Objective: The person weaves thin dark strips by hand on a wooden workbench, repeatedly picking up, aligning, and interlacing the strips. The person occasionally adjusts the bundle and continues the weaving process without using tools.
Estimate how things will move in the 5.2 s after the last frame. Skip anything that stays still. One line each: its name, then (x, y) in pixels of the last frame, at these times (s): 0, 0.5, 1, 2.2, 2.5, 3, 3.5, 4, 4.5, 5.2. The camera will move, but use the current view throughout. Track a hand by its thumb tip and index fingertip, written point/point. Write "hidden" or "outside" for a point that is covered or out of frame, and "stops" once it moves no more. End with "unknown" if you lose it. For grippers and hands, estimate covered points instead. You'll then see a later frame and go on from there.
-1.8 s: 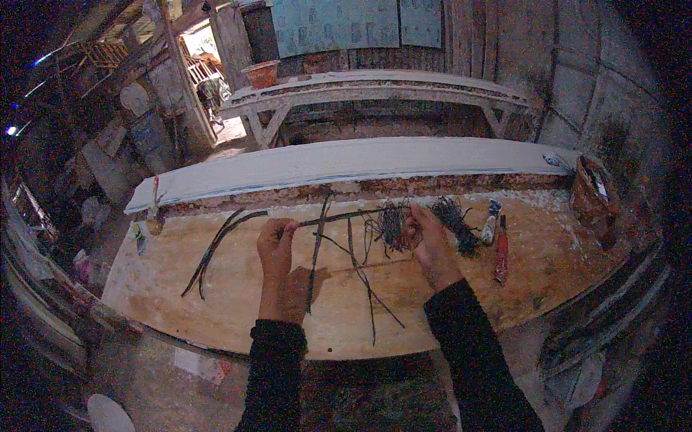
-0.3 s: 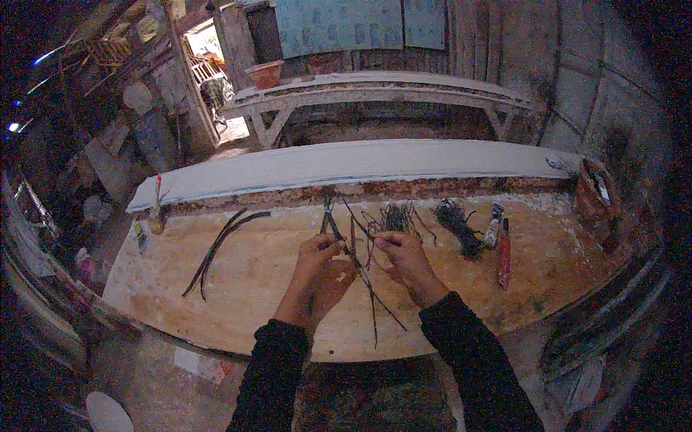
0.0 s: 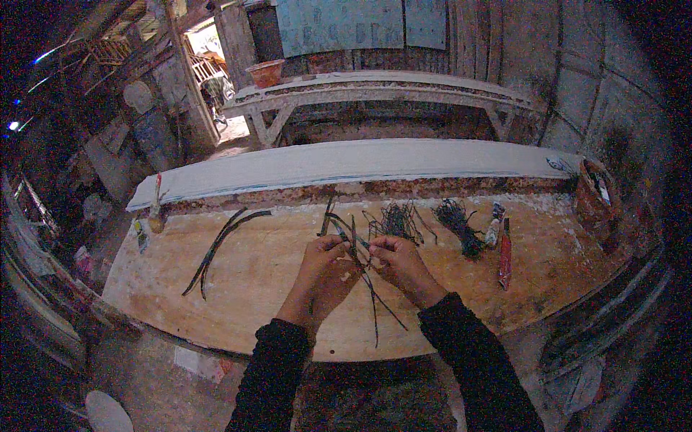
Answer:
left hand: (349, 242)/(349, 244) (359, 247)/(361, 247) (362, 252)/(364, 250) (352, 239)/(354, 244) (352, 239)/(353, 245) (353, 239)/(353, 245) (356, 244)/(355, 251) stops
right hand: (370, 249)/(370, 248) (363, 254)/(362, 253) (365, 255)/(365, 253) (363, 252)/(360, 252) (362, 256)/(359, 253) (364, 264)/(357, 255) (364, 265)/(361, 254) (362, 256)/(361, 254) stops

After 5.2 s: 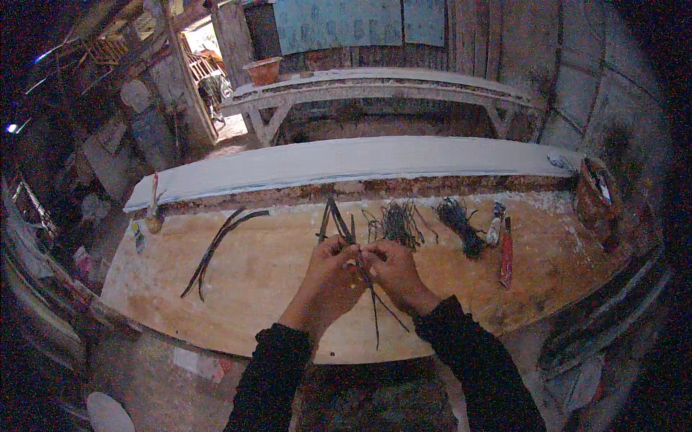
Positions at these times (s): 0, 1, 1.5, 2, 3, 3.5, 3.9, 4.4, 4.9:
thin dark strip: (343, 226) (347, 222) (368, 226) (366, 230) (368, 233) (374, 239) (370, 236) (369, 242) (363, 254)

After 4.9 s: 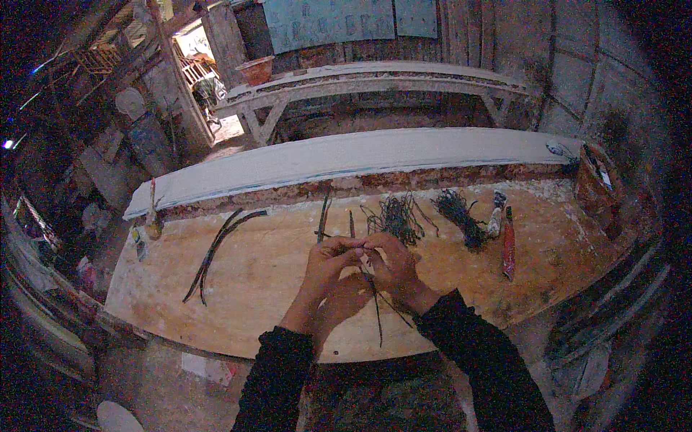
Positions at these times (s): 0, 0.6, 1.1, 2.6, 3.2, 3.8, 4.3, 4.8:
left hand: (358, 251)/(360, 242) (363, 254)/(360, 230) (359, 254)/(354, 226) (364, 250)/(361, 248) stops

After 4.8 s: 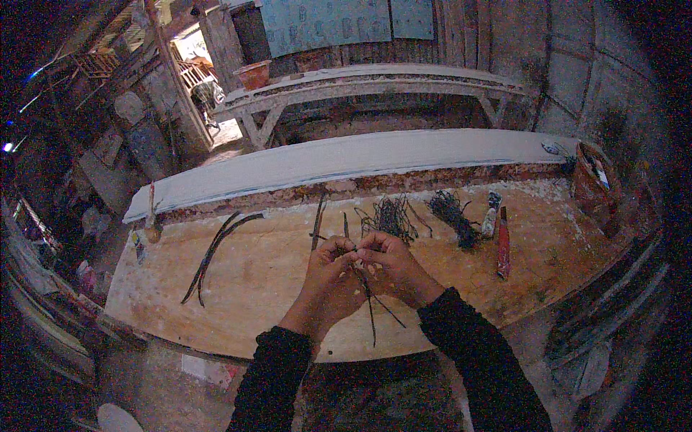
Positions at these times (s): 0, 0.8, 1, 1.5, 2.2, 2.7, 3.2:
thin dark strip: (356, 253) (355, 255) (355, 254) (362, 271) (356, 263) (353, 262) (355, 257)
left hand: (359, 253)/(353, 249) (361, 253)/(358, 248) (362, 251)/(358, 249) (352, 269)/(354, 269) (357, 259)/(355, 255) (347, 259)/(345, 256) (353, 260)/(350, 240)

